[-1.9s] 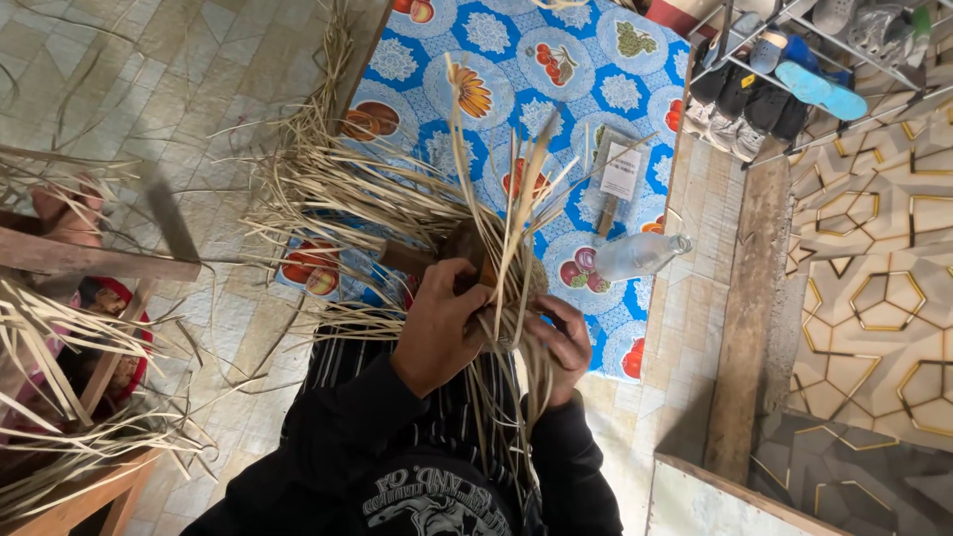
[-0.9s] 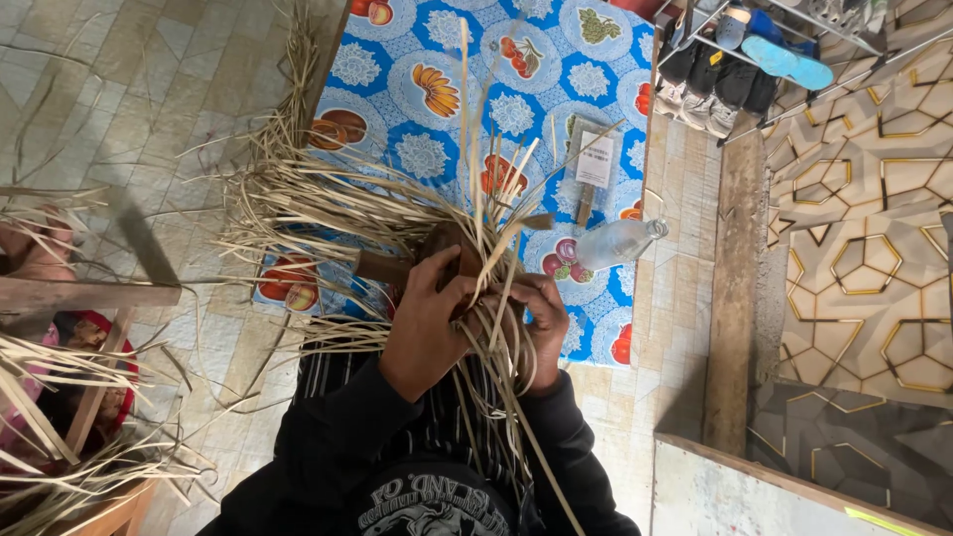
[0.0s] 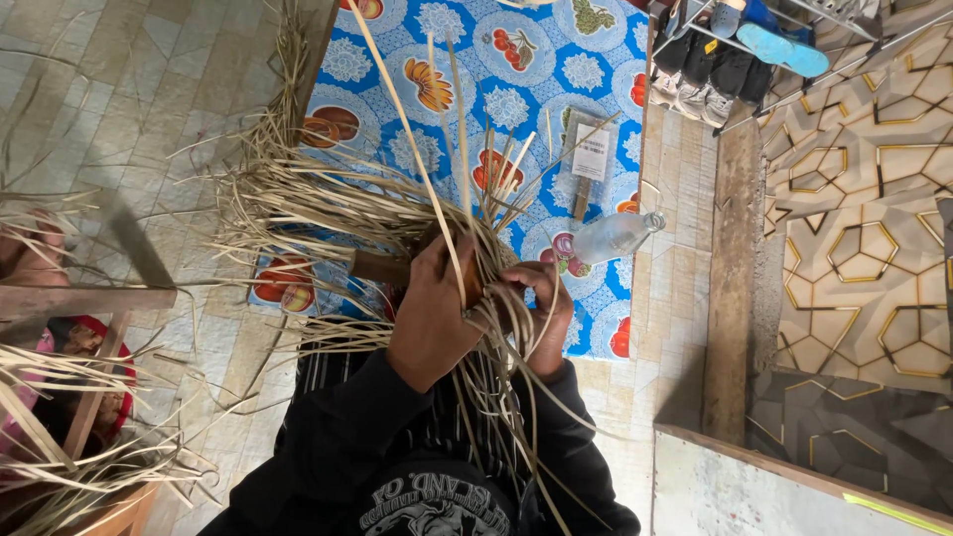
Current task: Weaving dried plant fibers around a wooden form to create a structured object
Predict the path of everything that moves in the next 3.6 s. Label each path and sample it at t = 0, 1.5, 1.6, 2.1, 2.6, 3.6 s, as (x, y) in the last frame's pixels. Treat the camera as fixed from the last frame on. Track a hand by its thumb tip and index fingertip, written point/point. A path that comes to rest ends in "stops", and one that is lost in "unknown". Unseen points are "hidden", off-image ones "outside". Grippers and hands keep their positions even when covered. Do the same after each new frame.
partly woven straw basket on wooden form: (460, 271) (467, 274) (469, 274) (468, 275) (473, 275) (483, 275)
left hand: (479, 300)/(473, 228) (502, 300)/(496, 292) (498, 304)/(498, 290) (475, 306)/(491, 278) (489, 297)/(492, 276) (482, 284)/(504, 279)
right hand: (495, 283)/(501, 272) (510, 298)/(514, 292) (511, 312)/(512, 308) (513, 283)/(508, 285) (497, 274)/(505, 266) (454, 388)/(475, 348)

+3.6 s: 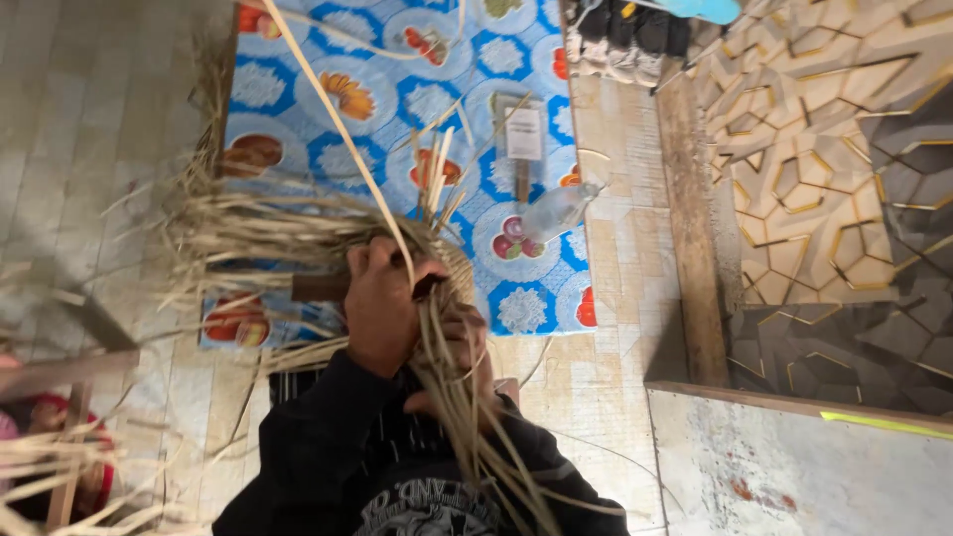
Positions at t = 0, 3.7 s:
partly woven straw basket on wooden form: (412, 280) (348, 316)
left hand: (421, 288)/(440, 279) (348, 495)/(369, 494)
right hand: (409, 397)/(426, 352) (530, 357)/(522, 339)

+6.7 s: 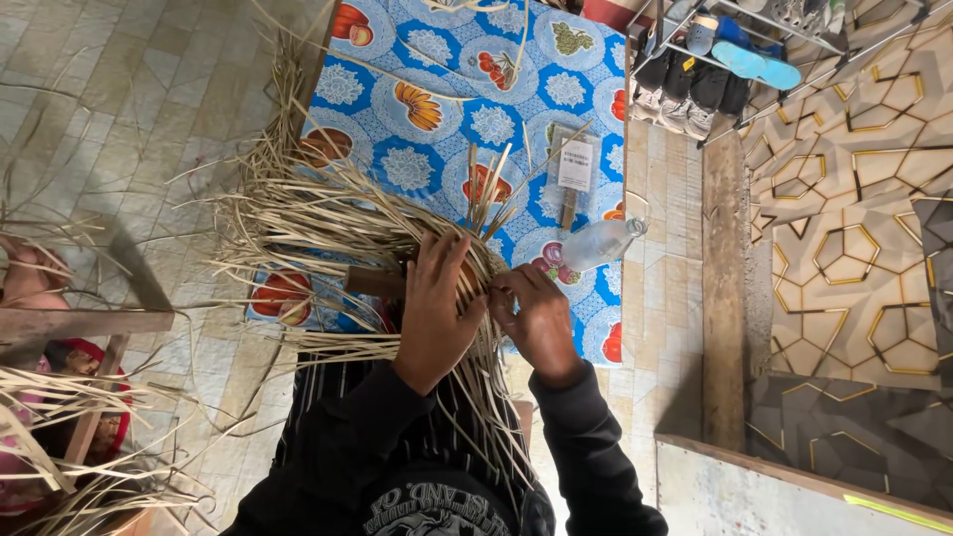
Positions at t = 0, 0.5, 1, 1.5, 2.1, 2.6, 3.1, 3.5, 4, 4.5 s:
left hand: (483, 297)/(469, 237) (491, 324)/(452, 231) (405, 374)/(384, 384) (441, 488)/(410, 499) (446, 321)/(430, 322) (444, 329)/(437, 336) (442, 326)/(436, 333) (441, 324)/(437, 331) (441, 325)/(437, 296) (446, 326)/(442, 296)
right hand: (494, 287)/(493, 288) (445, 332)/(451, 329) (299, 495)/(291, 487) (287, 424)/(288, 420) (390, 429)/(403, 432) (490, 320)/(496, 314) (459, 315)/(471, 310) (510, 311)/(516, 301) (471, 360)/(510, 278) (495, 315)/(509, 282)

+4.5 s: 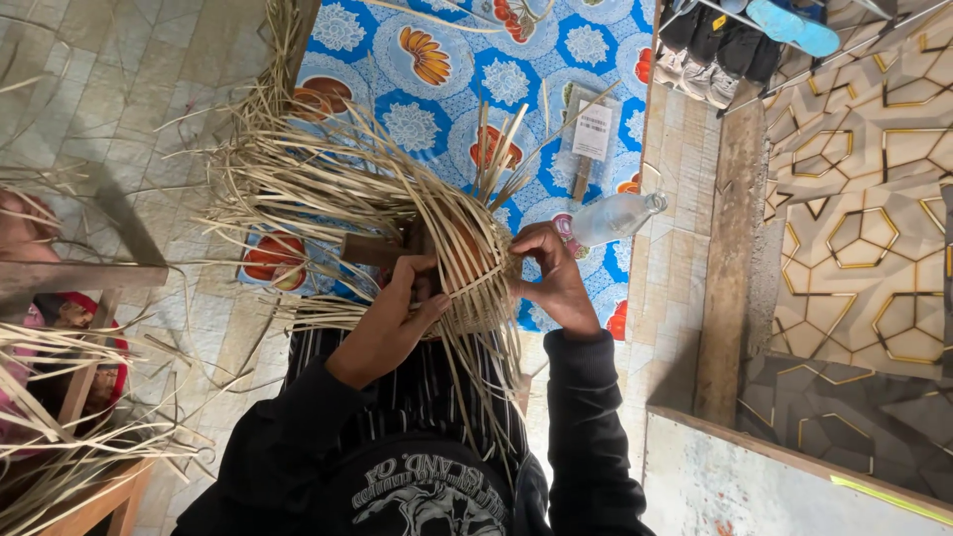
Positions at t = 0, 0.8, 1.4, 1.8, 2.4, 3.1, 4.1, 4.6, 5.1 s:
left hand: (446, 297)/(443, 265) (446, 301)/(446, 274) (447, 296)/(443, 278) (440, 295)/(442, 280) (424, 296)/(438, 274) (436, 301)/(444, 276) (445, 308)/(447, 299) (448, 298)/(440, 278) (450, 298)/(450, 275)
right hand: (499, 286)/(515, 252) (470, 326)/(492, 251) (590, 315)/(612, 321) (475, 302)/(471, 276) (463, 303)/(454, 300) (467, 299)/(461, 285) (451, 291)/(454, 284) (459, 324)/(451, 316) (462, 290)/(465, 273)

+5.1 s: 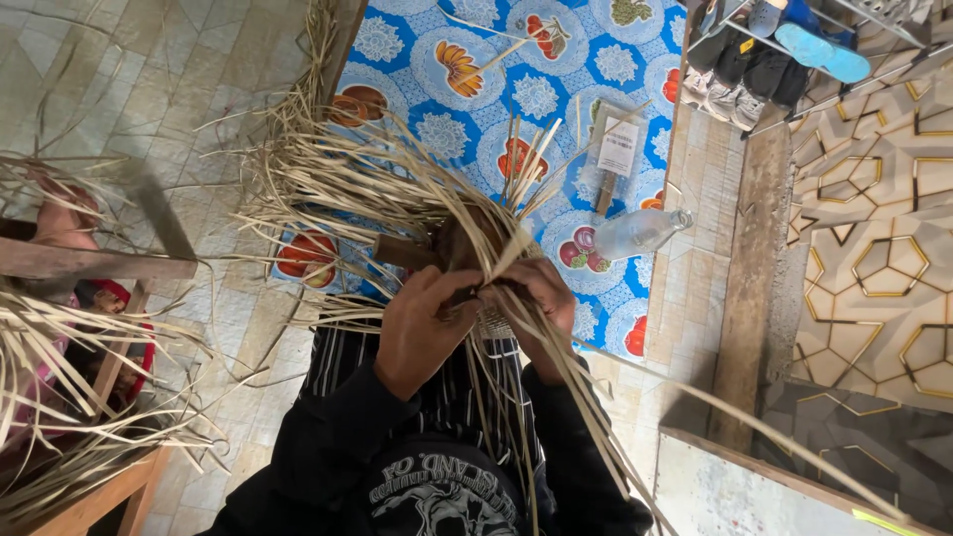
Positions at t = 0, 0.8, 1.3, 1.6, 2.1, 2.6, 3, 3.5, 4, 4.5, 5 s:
left hand: (474, 299)/(476, 276) (490, 292)/(472, 257) (487, 300)/(488, 278) (484, 295)/(490, 287) (481, 297)/(484, 289) (488, 292)/(477, 245) (486, 286)/(485, 260) (483, 291)/(471, 228) (499, 283)/(499, 258) (494, 289)/(496, 237) (499, 291)/(492, 238)
right hand: (486, 291)/(491, 275) (500, 308)/(493, 301) (489, 305)/(499, 284) (506, 309)/(510, 283) (504, 331)/(496, 311) (504, 313)/(496, 290) (506, 292)/(505, 288) (512, 318)/(507, 305) (502, 273)/(509, 266) (533, 320)/(512, 303) (510, 279)/(511, 269)

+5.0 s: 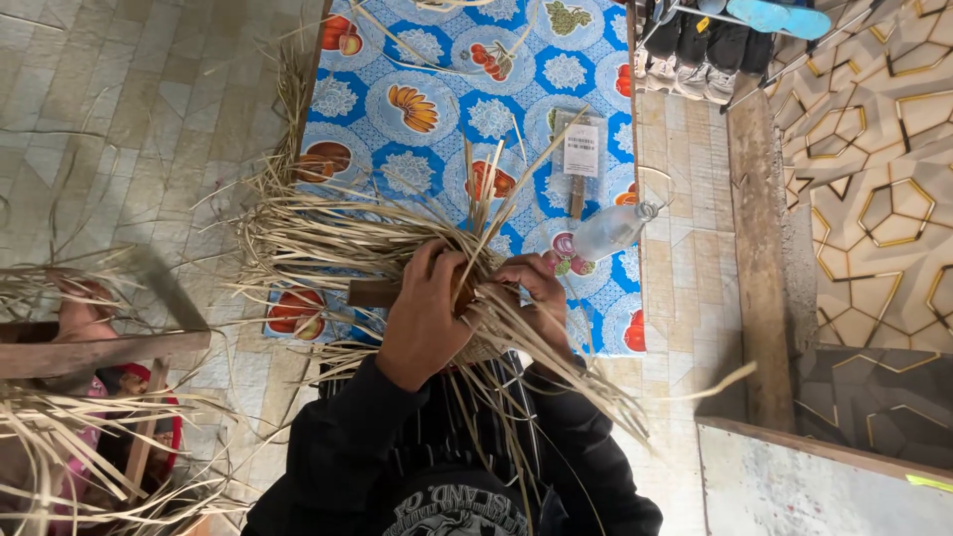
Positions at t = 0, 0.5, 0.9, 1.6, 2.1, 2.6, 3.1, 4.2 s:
left hand: (479, 303)/(463, 254) (476, 300)/(479, 294) (485, 305)/(478, 270) (491, 295)/(469, 247) (487, 293)/(475, 275) stops
right hand: (489, 290)/(489, 280) (494, 301)/(486, 288) (509, 334)/(503, 314) (477, 263)/(483, 265) (487, 266)/(489, 267) (466, 260)/(469, 254) (513, 315)/(516, 307) (472, 257)/(477, 253)

